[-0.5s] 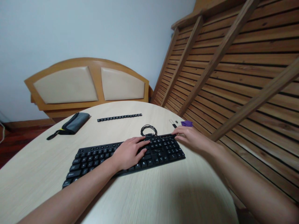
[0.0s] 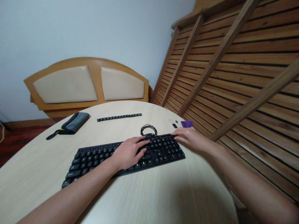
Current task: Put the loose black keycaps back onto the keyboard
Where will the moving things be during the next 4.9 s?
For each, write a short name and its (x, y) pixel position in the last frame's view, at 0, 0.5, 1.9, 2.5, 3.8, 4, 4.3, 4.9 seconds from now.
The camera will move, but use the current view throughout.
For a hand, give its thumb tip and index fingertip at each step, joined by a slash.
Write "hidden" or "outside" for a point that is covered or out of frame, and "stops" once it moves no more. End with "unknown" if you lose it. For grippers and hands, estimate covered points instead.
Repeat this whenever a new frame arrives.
black keycap: (98, 120) (98, 120) (98, 120) (98, 120) (96, 120) (96, 119) (96, 121) (99, 139)
left hand: (146, 149)/(150, 142) (146, 149)/(150, 141) (145, 149)/(149, 142) (145, 148)/(147, 139) (98, 123)/(96, 117) (98, 121)/(98, 118) (97, 123)/(96, 123) (101, 140)/(104, 142)
right hand: (175, 138)/(170, 137) (174, 139)/(171, 140) (173, 138)/(172, 140) (151, 143)/(149, 133) (158, 142)/(157, 133) (156, 144)/(152, 133) (154, 148)/(150, 136) (133, 152)/(130, 140)

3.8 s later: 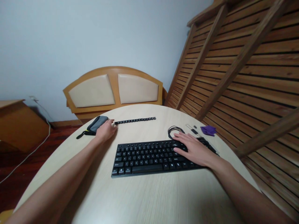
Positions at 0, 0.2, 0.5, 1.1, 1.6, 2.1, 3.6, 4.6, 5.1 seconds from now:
black keycap: (114, 123) (114, 122) (114, 124) (117, 142) (119, 144) stops
left hand: (116, 126)/(114, 121) (116, 124)/(115, 121) (114, 126)/(114, 126) (118, 143)/(120, 145) (119, 145)/(122, 146) (118, 145)/(120, 145) (119, 145)/(121, 145) (118, 144)/(122, 144) (118, 146)/(123, 145)
right hand: (174, 149)/(172, 138) (171, 152)/(167, 139) (170, 155)/(165, 142) (147, 157)/(144, 145) (152, 161)/(147, 146) stops

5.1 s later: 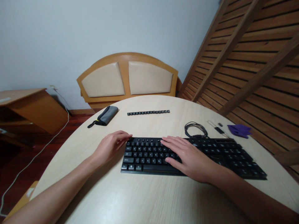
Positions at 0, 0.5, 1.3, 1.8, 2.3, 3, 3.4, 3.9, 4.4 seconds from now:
black keycap: (128, 114) (128, 114) (128, 114) (128, 114) (128, 114) (128, 114) (128, 114) (128, 114) (134, 131)
left hand: (128, 140)/(133, 139) (129, 139)/(131, 139) (129, 139)/(132, 141) (129, 139)/(132, 140) (129, 139)/(132, 140) (128, 138)/(132, 140) (128, 125)/(128, 121) (129, 116)/(129, 114) (134, 131)/(135, 130)

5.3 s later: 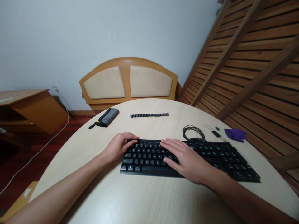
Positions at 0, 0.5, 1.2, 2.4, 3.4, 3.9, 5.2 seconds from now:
black keycap: (132, 116) (132, 116) (132, 116) (132, 116) (129, 116) (138, 132) (142, 139)
left hand: (137, 140)/(140, 140) (138, 141)/(141, 142) (137, 143)/(142, 142) (139, 144)/(142, 142) (130, 118)/(130, 118) (137, 133)/(138, 131) (141, 141)/(144, 140)

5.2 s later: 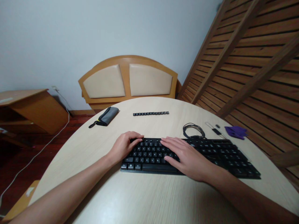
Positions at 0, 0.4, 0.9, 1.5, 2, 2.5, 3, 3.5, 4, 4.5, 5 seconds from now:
black keycap: (135, 114) (135, 114) (135, 114) (135, 114) (135, 114) (135, 114) (135, 114) (134, 115) (131, 117) (146, 134) (148, 138)
left hand: (141, 140)/(144, 139) (142, 140)/(145, 140) (143, 143)/(147, 140) (142, 144)/(146, 139) (142, 143)/(147, 139) (142, 142)/(146, 140) (134, 126)/(135, 125) (134, 117)/(135, 112) (131, 118)/(132, 117) (147, 137)/(148, 136) (146, 138)/(149, 138)

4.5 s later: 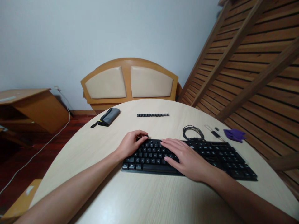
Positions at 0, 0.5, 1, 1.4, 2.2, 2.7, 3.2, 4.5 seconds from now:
black keycap: (147, 135) (148, 139) (148, 140) (148, 140) (148, 141) (146, 141) (146, 141) hidden
black keycap: (138, 116) (138, 116) (138, 116) (138, 116) (138, 116) (138, 116) (138, 116) (150, 140)
left hand: (147, 138)/(149, 136) (147, 139)/(150, 138) (147, 141)/(150, 140) (147, 141)/(150, 142) (146, 141)/(149, 143) (144, 133)/(145, 135) (136, 119)/(136, 113) (148, 141)/(151, 140)

